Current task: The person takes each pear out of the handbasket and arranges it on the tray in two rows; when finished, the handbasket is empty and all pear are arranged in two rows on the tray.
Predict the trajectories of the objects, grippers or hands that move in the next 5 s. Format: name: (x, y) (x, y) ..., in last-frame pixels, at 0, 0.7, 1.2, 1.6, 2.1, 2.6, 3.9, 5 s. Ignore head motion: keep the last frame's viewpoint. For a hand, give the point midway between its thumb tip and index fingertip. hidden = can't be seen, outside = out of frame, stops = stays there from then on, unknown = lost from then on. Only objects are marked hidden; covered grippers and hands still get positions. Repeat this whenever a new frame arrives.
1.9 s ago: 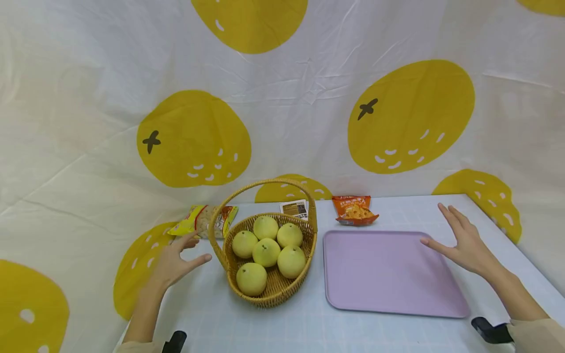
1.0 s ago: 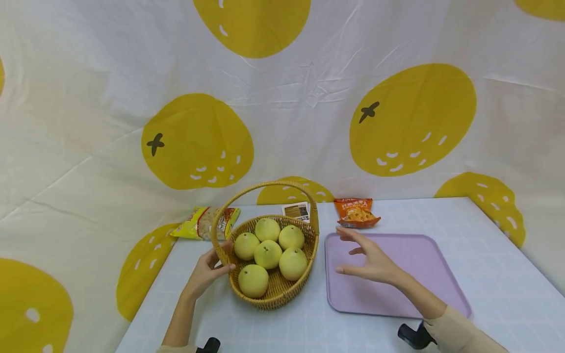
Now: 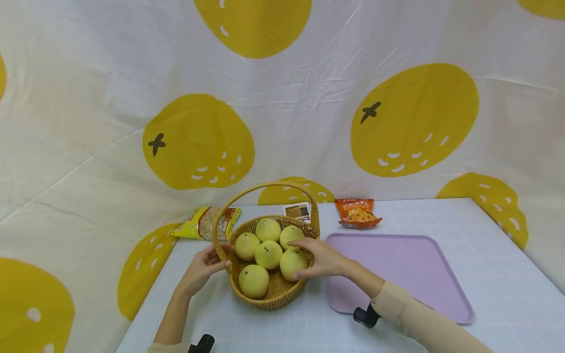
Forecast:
yellow-green pear: (294, 264) (293, 265) (314, 251) (348, 247) (349, 243) (341, 242) stops
right hand: (289, 262) (285, 266) (310, 248) (344, 244) (346, 241) (339, 241) (340, 238) (313, 237)

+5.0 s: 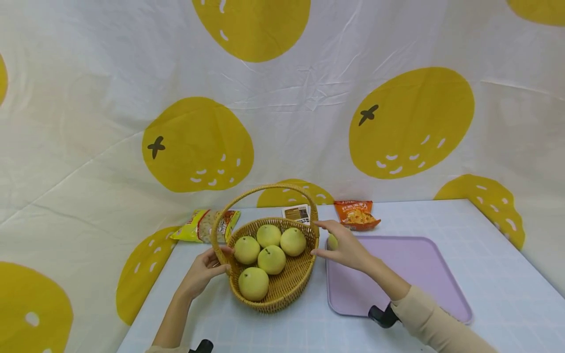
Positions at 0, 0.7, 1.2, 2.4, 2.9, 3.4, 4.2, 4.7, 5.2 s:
yellow-green pear: (253, 283) (253, 283) (253, 283) (255, 286) (254, 283) (277, 265) (355, 243) (382, 242) (380, 243)
right hand: (312, 239) (281, 266) (266, 278) (251, 288) (248, 284) (275, 263) (358, 242) (387, 239) (384, 240)

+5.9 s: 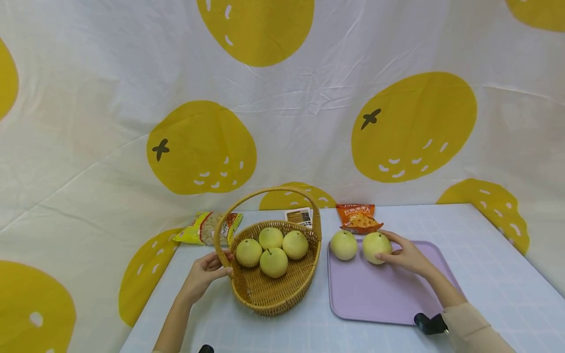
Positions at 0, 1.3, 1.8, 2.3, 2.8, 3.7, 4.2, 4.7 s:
right hand: (380, 244) (381, 244) (384, 245) (384, 237) (363, 228) (313, 238) (301, 238) (291, 240)

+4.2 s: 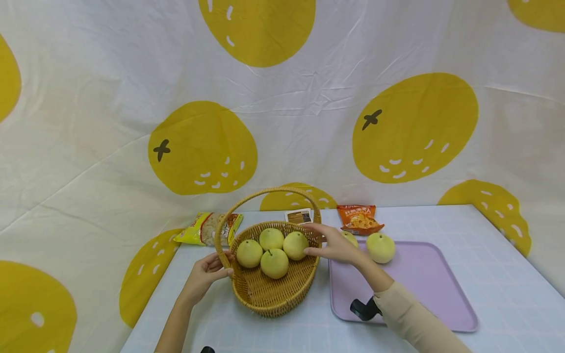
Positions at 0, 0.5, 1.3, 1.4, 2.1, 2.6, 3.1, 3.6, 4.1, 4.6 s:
yellow-green pear: (296, 246) (296, 246) (296, 246) (296, 245) (288, 257) (287, 256) (290, 254) (295, 255) (303, 258) (315, 261)
right hand: (302, 239) (292, 241) (289, 239) (289, 240) (285, 256) (283, 256) (287, 253) (292, 254) (301, 257) (313, 260)

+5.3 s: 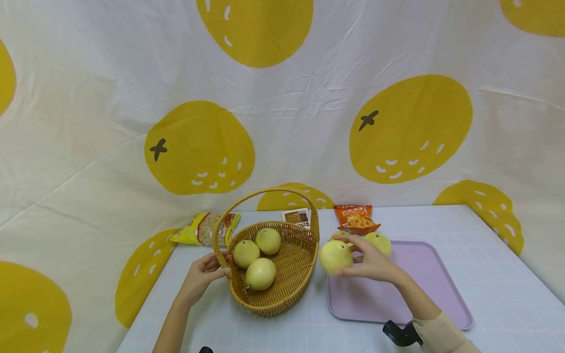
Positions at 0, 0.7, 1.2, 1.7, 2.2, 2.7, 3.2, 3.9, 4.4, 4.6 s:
yellow-green pear: (336, 258) (366, 245) (387, 234) (400, 231) (408, 233) (408, 241) (409, 246) stops
right hand: (336, 257) (366, 245) (390, 231) (405, 228) (412, 229) (412, 238) (413, 243) stops

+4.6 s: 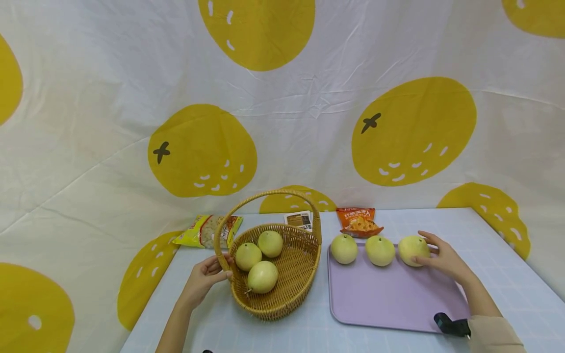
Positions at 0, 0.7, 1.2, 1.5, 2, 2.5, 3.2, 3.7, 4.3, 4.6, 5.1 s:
right hand: (417, 247) (415, 233) (397, 229) (385, 233) (361, 239) (339, 243) (308, 252) (290, 260) (275, 268) (268, 271) (262, 276)

